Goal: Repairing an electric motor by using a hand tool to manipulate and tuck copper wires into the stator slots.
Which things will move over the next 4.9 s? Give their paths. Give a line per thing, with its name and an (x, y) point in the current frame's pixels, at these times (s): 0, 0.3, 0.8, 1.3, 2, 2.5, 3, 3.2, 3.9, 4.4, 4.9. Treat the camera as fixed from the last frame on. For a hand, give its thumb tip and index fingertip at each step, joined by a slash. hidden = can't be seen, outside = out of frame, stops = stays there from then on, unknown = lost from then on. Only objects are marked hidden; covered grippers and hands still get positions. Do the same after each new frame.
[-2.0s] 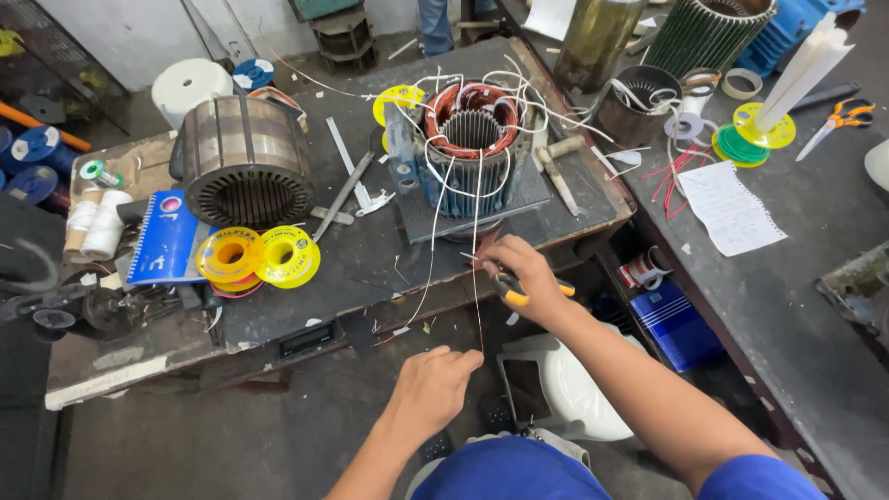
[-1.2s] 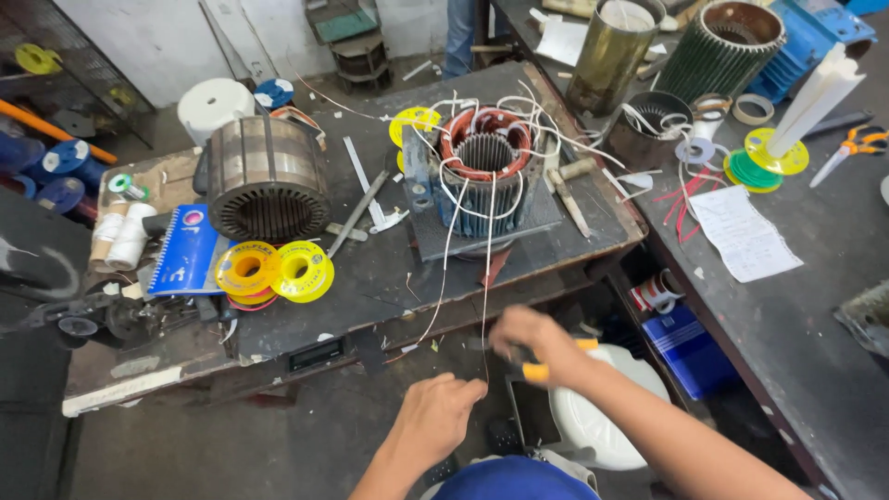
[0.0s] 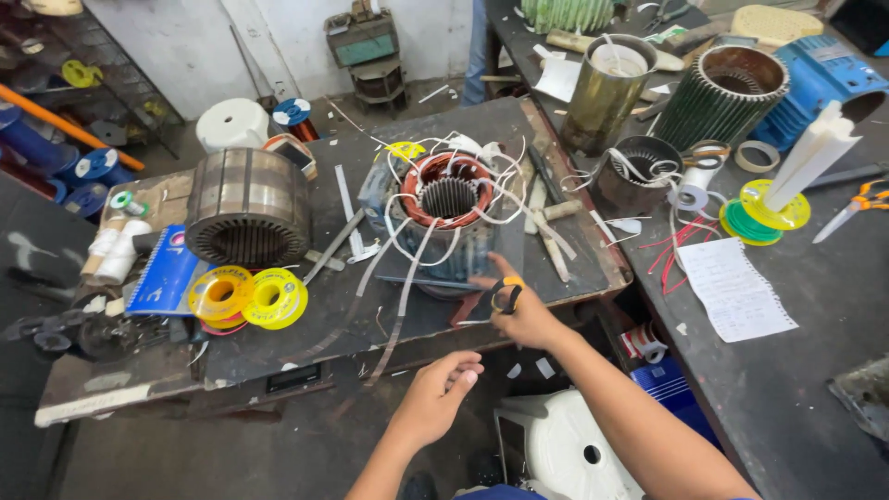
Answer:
yellow-handled scissors: (506, 294) (513, 327) (572, 358) (535, 390) (509, 405) (497, 412) (484, 392) (482, 383) (476, 347) (475, 380) (471, 437)
left hand: (471, 372)/(482, 359) (464, 289)/(476, 278) (471, 393)/(490, 388) (483, 425)/(499, 425) (463, 438)/(476, 437) (450, 442)/(465, 439) (443, 439)/(457, 437) (447, 439)/(457, 434) (469, 432)/(458, 432) (466, 439)/(461, 436) (468, 452)/(462, 452)
right hand: (497, 316)/(469, 283) (482, 340)/(493, 348) (536, 341)/(532, 342) (503, 375)/(500, 379) (498, 400)/(491, 397) (494, 417)/(473, 409) (488, 389)/(479, 387) (505, 385)/(480, 373) (498, 350)/(493, 346) (498, 386)/(475, 372) (457, 434)/(458, 431)

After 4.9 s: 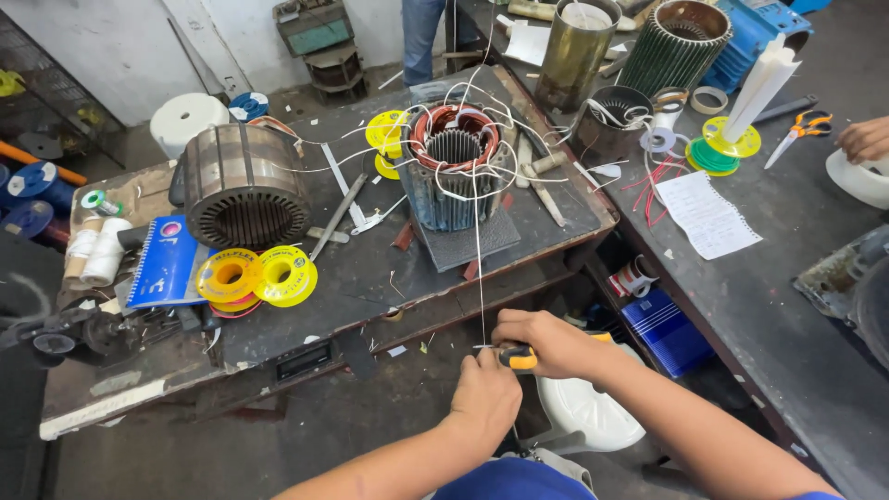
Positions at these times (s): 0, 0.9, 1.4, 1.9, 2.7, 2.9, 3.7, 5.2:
yellow-handled scissors: (515, 356) (530, 297) (468, 305) (481, 305) (482, 318) (480, 326) (494, 302) (485, 334)
left hand: (503, 382)/(497, 385) (338, 318)/(392, 313) (426, 355)/(447, 353) (443, 355)/(461, 361) (441, 365)/(458, 369) stops
right hand: (502, 355)/(501, 353) (500, 287)/(500, 287) (458, 286)/(450, 284) (472, 300)/(461, 292) (473, 311)/(452, 300) (462, 317)/(455, 316) (485, 293)/(471, 286) (477, 329)/(462, 316)

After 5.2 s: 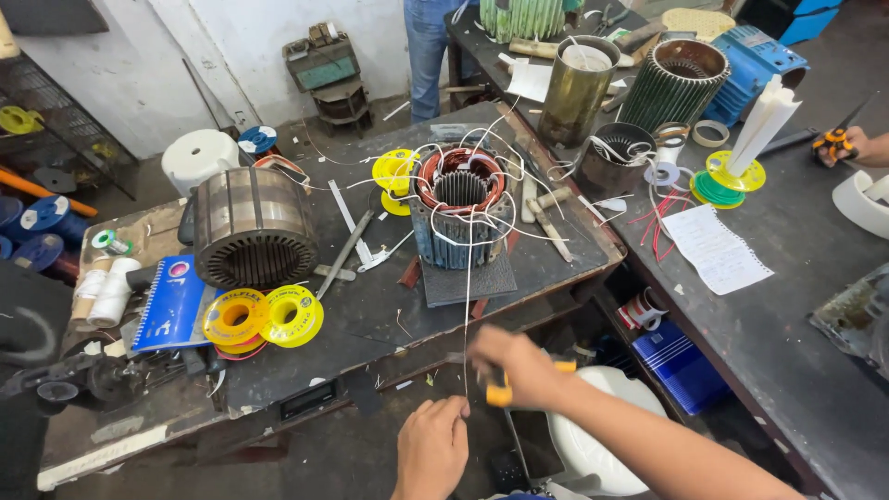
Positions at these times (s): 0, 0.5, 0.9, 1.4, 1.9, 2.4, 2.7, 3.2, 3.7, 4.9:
yellow-handled scissors: (496, 383) (502, 399) (503, 392) (507, 399) (506, 389) (495, 370) (498, 384) (500, 270) (499, 288) (500, 350)
left hand: (454, 419)/(463, 418) (453, 419)/(463, 420) (457, 423)/(467, 419) (460, 424)/(468, 419) (458, 427)/(469, 418) (458, 428)/(468, 417) (454, 423)/(465, 419) (422, 415)/(446, 414) (342, 318)/(333, 289) (482, 393)/(479, 399)
right hand: (487, 378)/(471, 365) (491, 394)/(478, 386) (495, 388)/(489, 379) (500, 395)/(486, 389) (499, 386)/(489, 382) (492, 367)/(487, 360) (497, 379)/(487, 380) (496, 277)/(475, 222) (485, 292)/(474, 251) (495, 335)/(499, 337)

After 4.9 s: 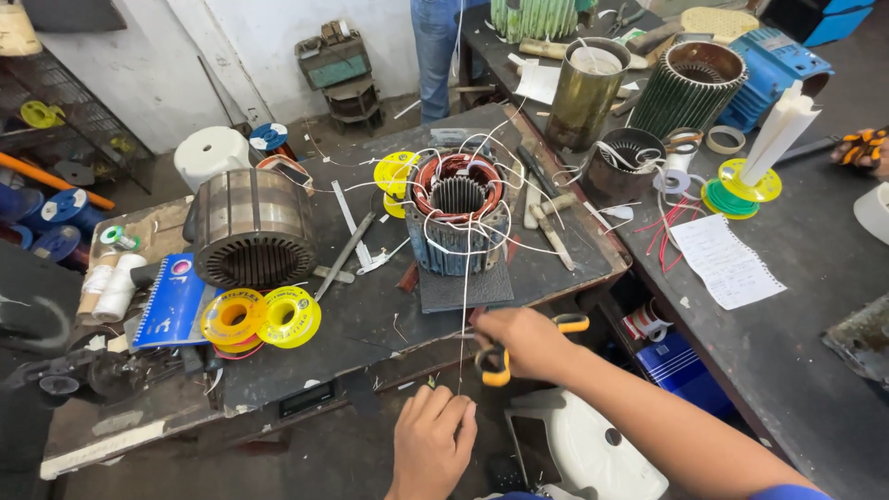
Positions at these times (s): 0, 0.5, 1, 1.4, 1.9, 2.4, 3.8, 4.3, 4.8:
yellow-handled scissors: (492, 360) (500, 373) (501, 420) (498, 421) (498, 434) (489, 436) (499, 386) (489, 357) (483, 356)
left hand: (469, 404)/(467, 410) (467, 411)/(462, 429) (458, 412)/(454, 431) (452, 417)/(452, 437) (446, 420)/(443, 440) (448, 421)/(442, 445) (457, 415)/(449, 439) stops
right hand: (487, 343)/(491, 346) (494, 375)/(483, 367) (469, 416)/(472, 417) (459, 413)/(471, 418) (490, 432)/(480, 421) (488, 431)/(476, 419) (477, 370)/(485, 373) (484, 359)/(490, 348) (482, 349)/(487, 342)

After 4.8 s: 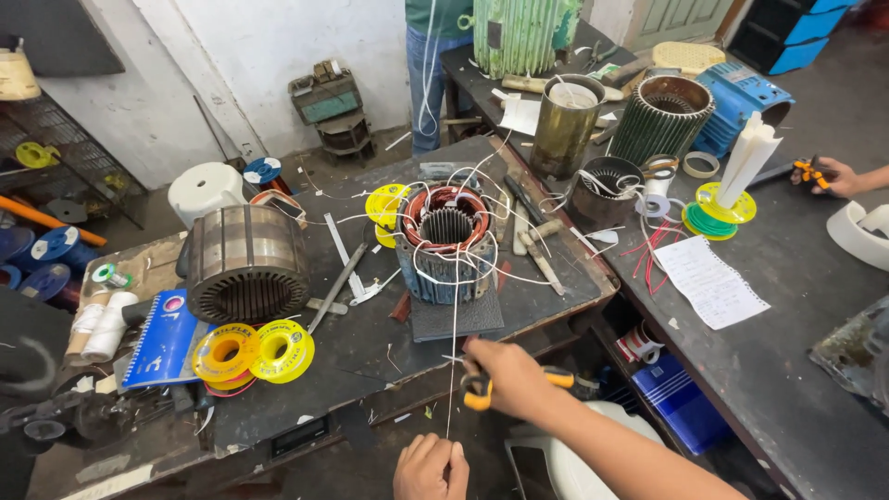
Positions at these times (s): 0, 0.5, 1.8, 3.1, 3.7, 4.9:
yellow-handled scissors: (476, 386) (471, 389) (486, 329) (470, 457) (464, 380) (467, 457)
left hand: (454, 448)/(448, 471) (450, 440)/(444, 465) (318, 335)/(302, 317) (431, 444)/(416, 474) (429, 440)/(412, 473) (428, 447)/(411, 479)
right hand: (475, 379)/(480, 371) (469, 378)/(476, 376) (468, 343)/(465, 333) (463, 444)/(461, 437) (460, 380)/(465, 372) (466, 448)/(448, 433)

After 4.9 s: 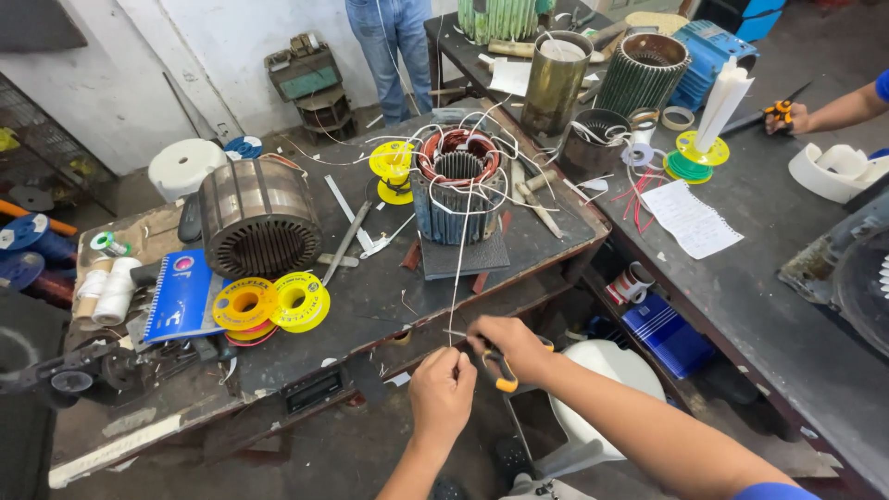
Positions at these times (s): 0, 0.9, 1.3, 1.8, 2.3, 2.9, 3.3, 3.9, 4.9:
yellow-handled scissors: (496, 365) (482, 318) (473, 315) (471, 319) (493, 297) (483, 344) (489, 367) (479, 319) (477, 314)
left hand: (460, 359)/(448, 385) (457, 363)/(444, 386) (450, 362)/(437, 385) (446, 358)/(433, 382) (357, 295)/(349, 286) (448, 343)/(437, 368) (448, 350)/(440, 373) (453, 356)/(438, 375) (448, 364)/(436, 382)
right hand: (493, 359)/(477, 345) (476, 320)/(485, 312) (466, 320)/(478, 307) (473, 324)/(471, 312) (467, 307)/(470, 305) (464, 333)/(466, 330) (473, 353)/(477, 348) (478, 318)/(480, 306) (474, 312)/(473, 307)

